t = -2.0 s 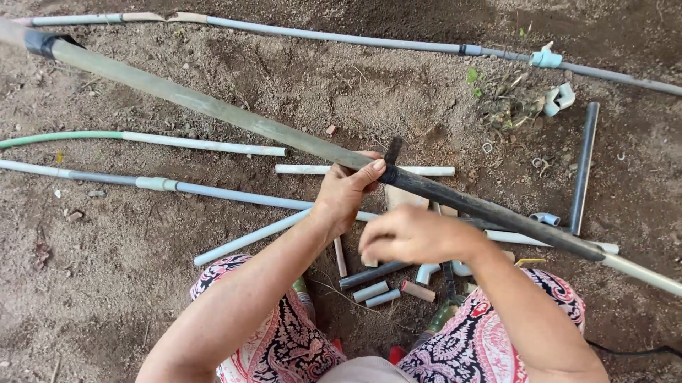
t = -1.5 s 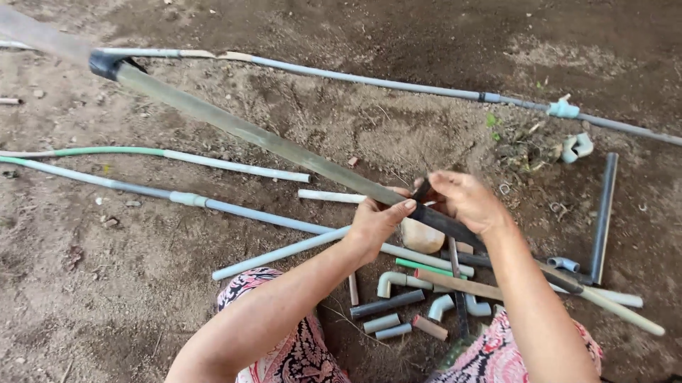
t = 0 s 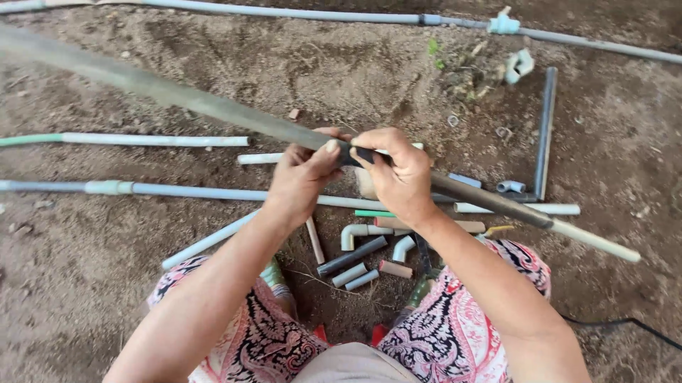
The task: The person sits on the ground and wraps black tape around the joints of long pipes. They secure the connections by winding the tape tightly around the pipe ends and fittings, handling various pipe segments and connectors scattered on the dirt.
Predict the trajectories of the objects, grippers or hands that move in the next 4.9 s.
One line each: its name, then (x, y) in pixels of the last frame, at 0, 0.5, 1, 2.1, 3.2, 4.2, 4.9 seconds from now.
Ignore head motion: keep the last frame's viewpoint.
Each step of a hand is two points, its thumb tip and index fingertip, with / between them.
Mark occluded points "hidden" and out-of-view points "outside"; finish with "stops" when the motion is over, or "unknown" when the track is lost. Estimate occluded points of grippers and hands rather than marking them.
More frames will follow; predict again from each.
long pale green pipe with dark grey section: (309, 139) (298, 141) (301, 135) (315, 147) (314, 141) (305, 141) (322, 149)
black rubber tape strip: (354, 154) (337, 165) (351, 155) (349, 149) (348, 146) (342, 144) (359, 155)
left hand: (337, 143)/(338, 132) (336, 137)/(327, 148) (332, 128)/(335, 132) (350, 145)/(341, 147) (341, 138)/(332, 122) (331, 134)/(327, 127) (349, 147)/(341, 137)
right hand: (353, 147)/(354, 139) (349, 160)/(331, 155) (363, 154)/(346, 143) (346, 153)/(349, 143) (353, 157)/(346, 133) (346, 153)/(351, 134) (364, 142)/(358, 139)

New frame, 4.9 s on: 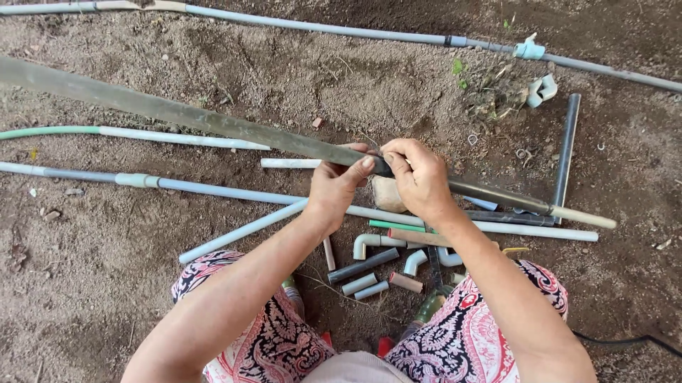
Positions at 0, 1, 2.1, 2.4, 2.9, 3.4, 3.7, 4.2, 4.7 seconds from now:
long pale green pipe with dark grey section: (346, 157) (330, 147) (338, 148) (323, 137) (244, 130) (209, 125) (214, 133) (206, 165) (274, 176)
black rubber tape strip: (382, 166) (367, 156) (370, 154) (362, 147) (231, 129) (207, 124) (214, 130) hidden hidden
left hand: (373, 158)/(365, 147) (360, 146)/(356, 141) (365, 149)/(356, 140) (346, 130)/(336, 129) (187, 96)/(193, 114) (140, 83)/(159, 105) (152, 96)/(167, 106) (142, 126)/(147, 155) (316, 138)/(299, 114)
right hand: (387, 153)/(382, 150) (368, 166)/(369, 161) (369, 165)/(366, 163) (384, 161)/(382, 129) (417, 170)/(423, 157) (440, 198)/(449, 149) (431, 213)/(431, 183) (384, 211)/(384, 189) (376, 203)/(382, 198)

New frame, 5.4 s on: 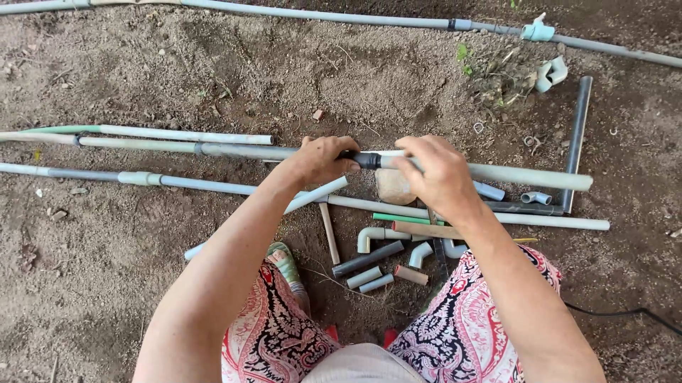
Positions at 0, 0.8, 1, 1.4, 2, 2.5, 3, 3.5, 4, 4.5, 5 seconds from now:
left hand: (360, 168)/(357, 154) (377, 169)/(368, 159) (377, 172)/(367, 163) (378, 179)/(368, 170) (367, 170)/(360, 147) (375, 166)/(367, 140) (377, 149)/(379, 141) (388, 154)/(386, 147) (384, 151)/(384, 144) (390, 152)/(389, 143) (400, 158)/(392, 157)
right hand: (396, 165)/(395, 149) (409, 163)/(400, 152) (404, 169)/(396, 160) (400, 172)/(394, 169) (388, 179)/(389, 182) (422, 141)/(416, 141) (423, 142)/(419, 140) (422, 142)/(421, 142) (423, 142)/(419, 143) stops

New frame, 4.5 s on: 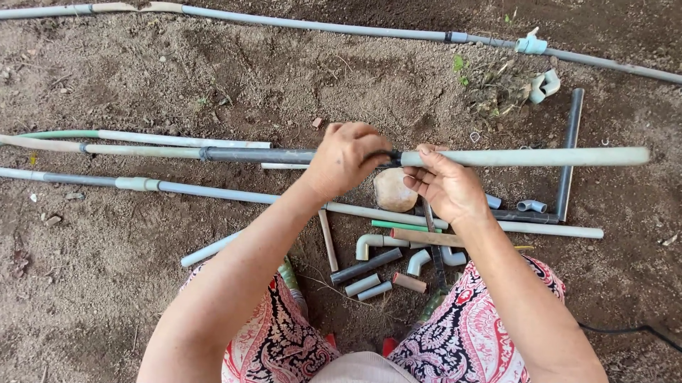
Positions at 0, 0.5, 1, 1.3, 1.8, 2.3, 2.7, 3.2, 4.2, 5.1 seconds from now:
left hand: (390, 159)/(389, 150) (400, 165)/(392, 164) (372, 145)/(371, 142) (380, 162)/(382, 152) (385, 164)/(383, 159) (386, 160)/(380, 156) (383, 151)/(380, 148) (373, 160)/(374, 149) (382, 172)/(380, 146) (385, 175)/(385, 148)
right hand: (422, 152)/(418, 152) (420, 153)/(415, 154) (418, 155)/(416, 151) (419, 157)/(417, 149) (419, 157)/(416, 151) (419, 156)/(417, 152) (418, 155)/(417, 153) (416, 160)/(417, 150) (415, 172)/(430, 151) (413, 169)/(422, 152)

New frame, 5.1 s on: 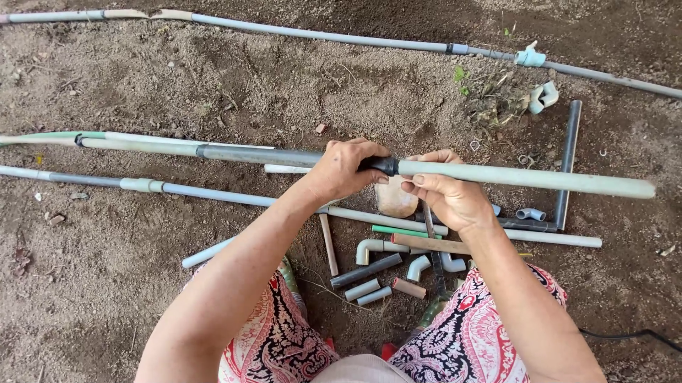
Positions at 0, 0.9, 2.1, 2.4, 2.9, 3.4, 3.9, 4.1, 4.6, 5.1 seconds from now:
left hand: (387, 181)/(388, 155) (373, 165)/(377, 161) (365, 155)/(368, 154) (370, 173)/(369, 160) (382, 182)/(377, 161) (388, 182)/(384, 165) (387, 183)/(382, 163) (388, 182)/(380, 171) (386, 185)/(382, 164) (384, 186)/(382, 165)
right hand: (415, 175)/(424, 159) (402, 190)/(410, 167) (405, 183)/(413, 165) (411, 174)/(413, 161) (414, 168)/(412, 160) (415, 166)/(413, 158) (412, 169)/(412, 159) stops

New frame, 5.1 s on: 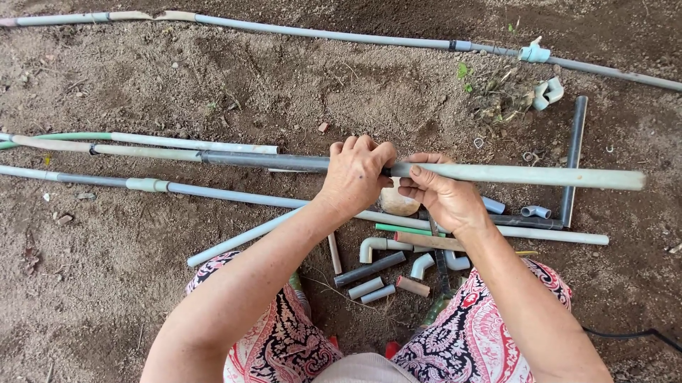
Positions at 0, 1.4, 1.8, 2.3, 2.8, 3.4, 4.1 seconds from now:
left hand: (388, 185)/(385, 164) (391, 182)/(386, 161) (391, 181)/(386, 169) (392, 179)/(382, 163) (391, 179)/(381, 159) (373, 184)/(371, 159) (379, 184)/(374, 167)
right hand: (412, 169)/(413, 159) (413, 168)/(415, 159) (414, 168)/(416, 158) (415, 165)/(417, 156) (416, 164)/(417, 155) (417, 164)/(417, 156) (389, 188)/(390, 167)

